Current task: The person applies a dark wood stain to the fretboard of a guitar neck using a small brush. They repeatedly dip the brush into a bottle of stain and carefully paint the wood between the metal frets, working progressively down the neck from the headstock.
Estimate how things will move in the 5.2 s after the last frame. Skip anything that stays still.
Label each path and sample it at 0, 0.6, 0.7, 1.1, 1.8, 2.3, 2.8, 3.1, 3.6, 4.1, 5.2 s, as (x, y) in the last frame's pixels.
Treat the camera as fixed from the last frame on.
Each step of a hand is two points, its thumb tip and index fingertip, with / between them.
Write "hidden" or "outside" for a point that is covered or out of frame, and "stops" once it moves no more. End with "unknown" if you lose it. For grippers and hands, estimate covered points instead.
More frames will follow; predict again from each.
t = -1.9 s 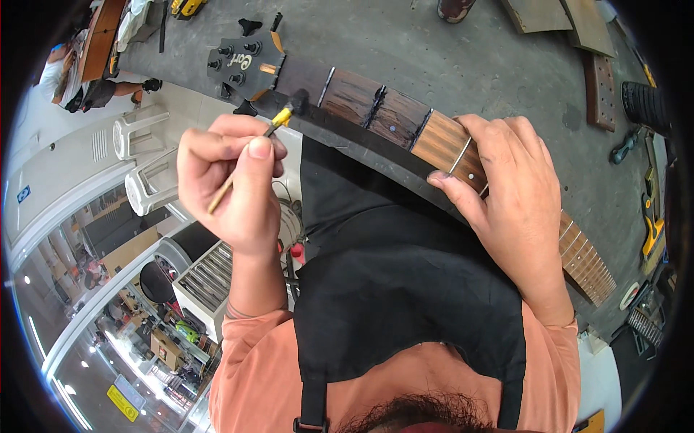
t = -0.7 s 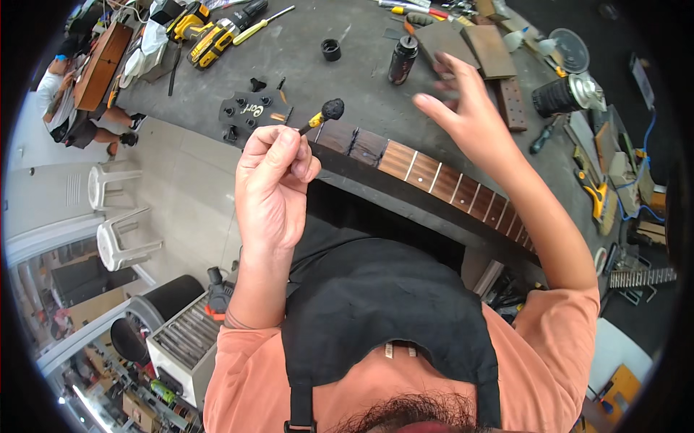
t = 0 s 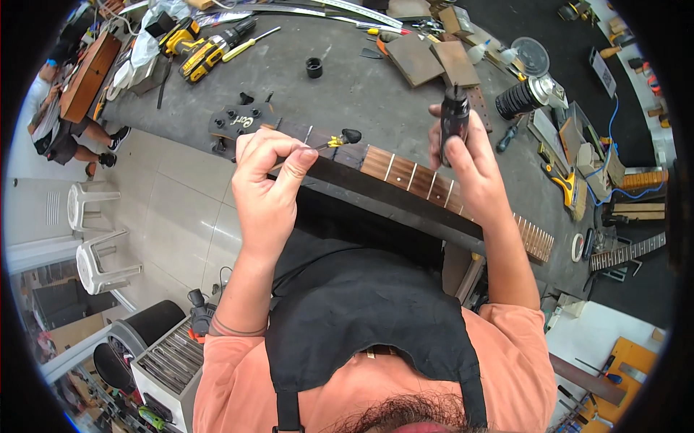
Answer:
small brush with yellow tape and black tip: (317, 147) (356, 161) (357, 162) (362, 166) (362, 166) (363, 165) (363, 164) (363, 163) (362, 163) hidden (362, 163)
black stain bottle: (454, 123) (451, 170) (449, 171) (446, 166) (443, 162) (445, 160) (442, 160) stops
left hand: (316, 150)/(305, 155) (357, 162)/(345, 163) (358, 164)/(347, 165) (361, 166)/(348, 169) (362, 167)/(352, 169) stops
right hand: (439, 140)/(431, 115) (443, 192)/(449, 160) (443, 192)/(449, 160) (454, 192)/(451, 152) (453, 181)/(455, 149) (456, 178)/(458, 147) stops

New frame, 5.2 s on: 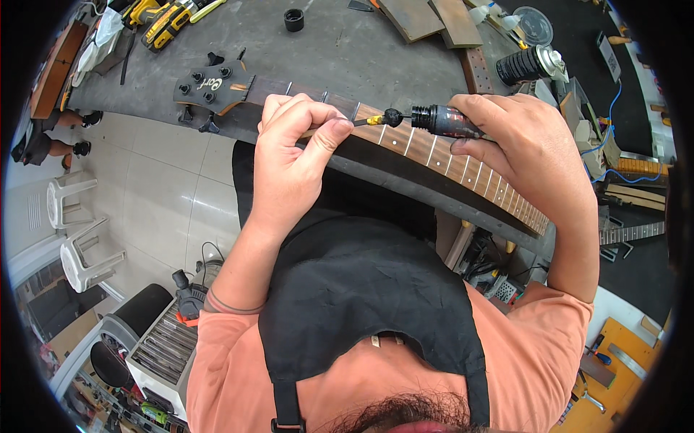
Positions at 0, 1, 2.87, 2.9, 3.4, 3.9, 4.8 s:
small brush with yellow tape and black tip: (352, 123) (344, 139) (364, 145) (361, 152) (348, 162) (336, 154) (343, 137)
black stain bottle: (449, 121) (436, 49) (363, 30) (363, 30) (363, 30) (363, 30) hidden
left hand: (350, 122)/(336, 127) (337, 137)/(329, 143) (346, 161)/(364, 139) (345, 168)/(362, 147) (333, 174)/(349, 152) (321, 177)/(340, 147) (329, 152)/(347, 133)
right hand: (464, 141)/(467, 107) (423, 61)/(429, 50) (412, 186)/(422, 127) (412, 186)/(422, 128) stops

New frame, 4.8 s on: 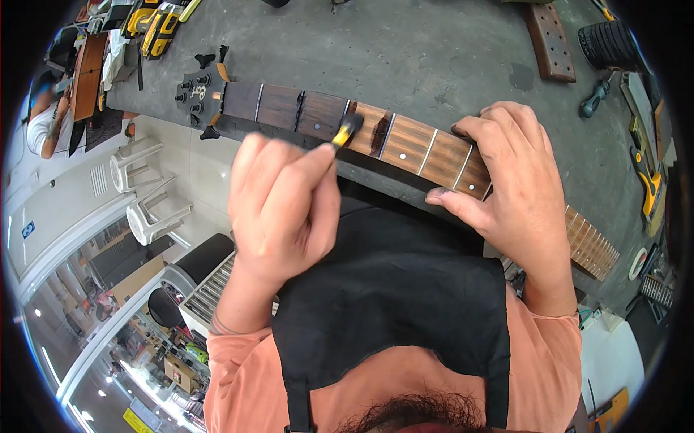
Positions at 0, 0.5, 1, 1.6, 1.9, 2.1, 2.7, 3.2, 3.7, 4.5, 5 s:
small brush with yellow tape and black tip: (334, 148) (363, 152) (343, 181) (358, 181) (342, 181) (353, 183) (334, 153) (335, 138) (344, 134) (373, 144) (342, 125)
left hand: (321, 164)/(330, 149) (347, 168)/(357, 157) (325, 190)/(336, 182) (339, 191)/(344, 180) (331, 194)/(335, 184) (336, 193)/(340, 184) (331, 174)/(334, 161) (338, 163)/(338, 147) (342, 154)/(344, 141) (354, 156)/(363, 148) (334, 144)/(342, 133)

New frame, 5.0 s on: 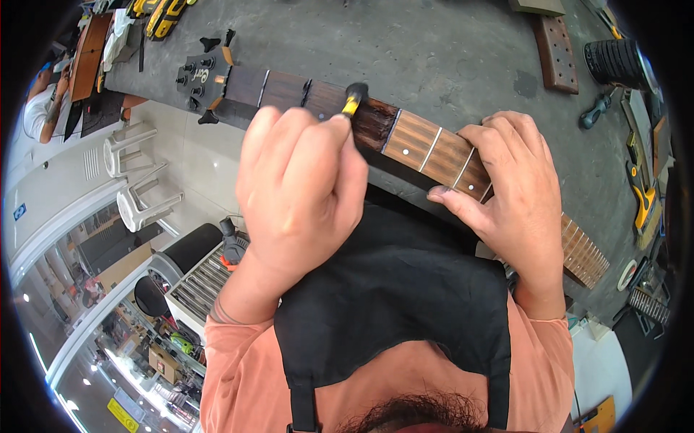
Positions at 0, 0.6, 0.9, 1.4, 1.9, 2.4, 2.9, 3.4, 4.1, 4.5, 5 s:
small brush with yellow tape and black tip: (346, 117) (319, 144) (353, 161) (345, 151) (351, 175) (364, 172) (362, 176) (365, 172) (376, 158) (351, 128) (366, 119)
wooden guitar neck with black headstock: (412, 140) (409, 135) (388, 123) (388, 124) (388, 123) (419, 139) stops
left hand: (336, 135)/(346, 124) (313, 159)/(310, 154) (336, 174)/(347, 166) (337, 174)/(345, 153) (334, 189)/(346, 183) (352, 173)/(363, 172) (348, 190)/(358, 184) (345, 180)/(353, 176) (356, 168)/(366, 167) (351, 152)/(356, 145) (362, 134)/(367, 136)
right hand: (442, 198)/(471, 139) (447, 191)/(472, 137) (430, 175)/(455, 124) (432, 181)/(457, 128) (431, 177)/(453, 124) (430, 180)/(451, 123) (430, 179)/(450, 122) (432, 178)/(451, 122) (430, 177)/(451, 123) (431, 177)/(452, 121) (431, 179)/(457, 131)

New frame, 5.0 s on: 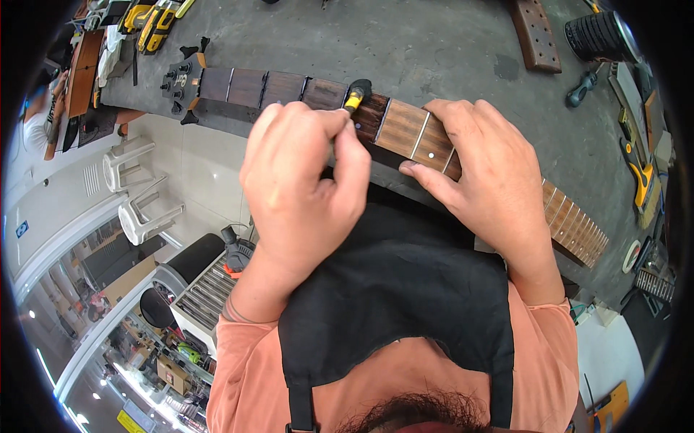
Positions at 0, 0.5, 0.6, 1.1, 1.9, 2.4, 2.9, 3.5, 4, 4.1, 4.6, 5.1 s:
small brush with yellow tape and black tip: (347, 114) (328, 116) (347, 129) (338, 143) (341, 165) (256, 146) (176, 118) (198, 83) (284, 126) (294, 135) (301, 124) (306, 164)
wooden guitar neck with black headstock: (401, 128) (401, 129) (401, 128) (399, 127) (396, 126) (387, 123) (391, 124) (391, 124) (391, 124) (391, 124) (391, 124) (382, 119)
left hand: (344, 129)/(348, 129) (329, 138)/(331, 131) (334, 145)/(338, 139) (338, 163)/(340, 158) (329, 173)/(329, 172) (254, 159)/(244, 157) (165, 149)/(152, 130) (196, 97)/(188, 81) (292, 123)/(272, 124) (309, 126)/(288, 131) (312, 122)/(297, 126) (312, 160)/(292, 163)
right hand: (419, 169)/(440, 118) (420, 168)/(438, 119) (419, 169)/(438, 118) (421, 167)/(439, 114) (422, 165)/(439, 111) (423, 165)/(442, 109) (492, 259)/(484, 259) (453, 171)/(447, 174) (493, 207)/(496, 210) (506, 235)/(510, 236) (495, 201)/(520, 129) (469, 195)/(493, 144)

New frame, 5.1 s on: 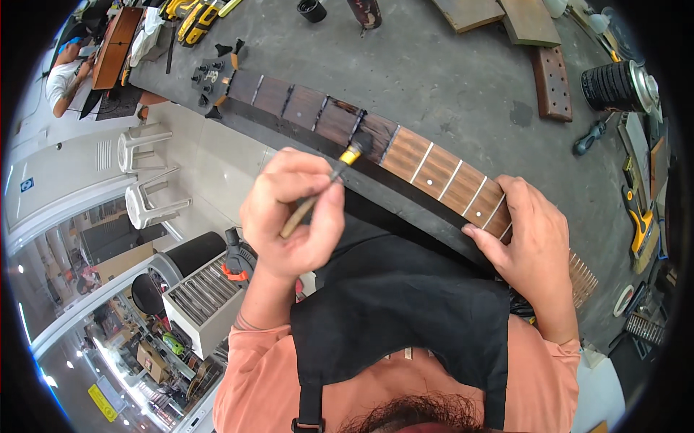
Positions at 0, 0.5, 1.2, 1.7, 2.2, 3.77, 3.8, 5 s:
small brush with yellow tape and black tip: (329, 182) (376, 153) (364, 179) (344, 204) (371, 198) (359, 206) (362, 207) (388, 180)
left hand: (334, 179)/(317, 179) (364, 169)/(371, 171) (357, 181)/(360, 190) (343, 209)/(336, 220) (378, 189)/(365, 199) (363, 202)/(339, 216) (366, 201)/(343, 215) (388, 172)/(369, 198)

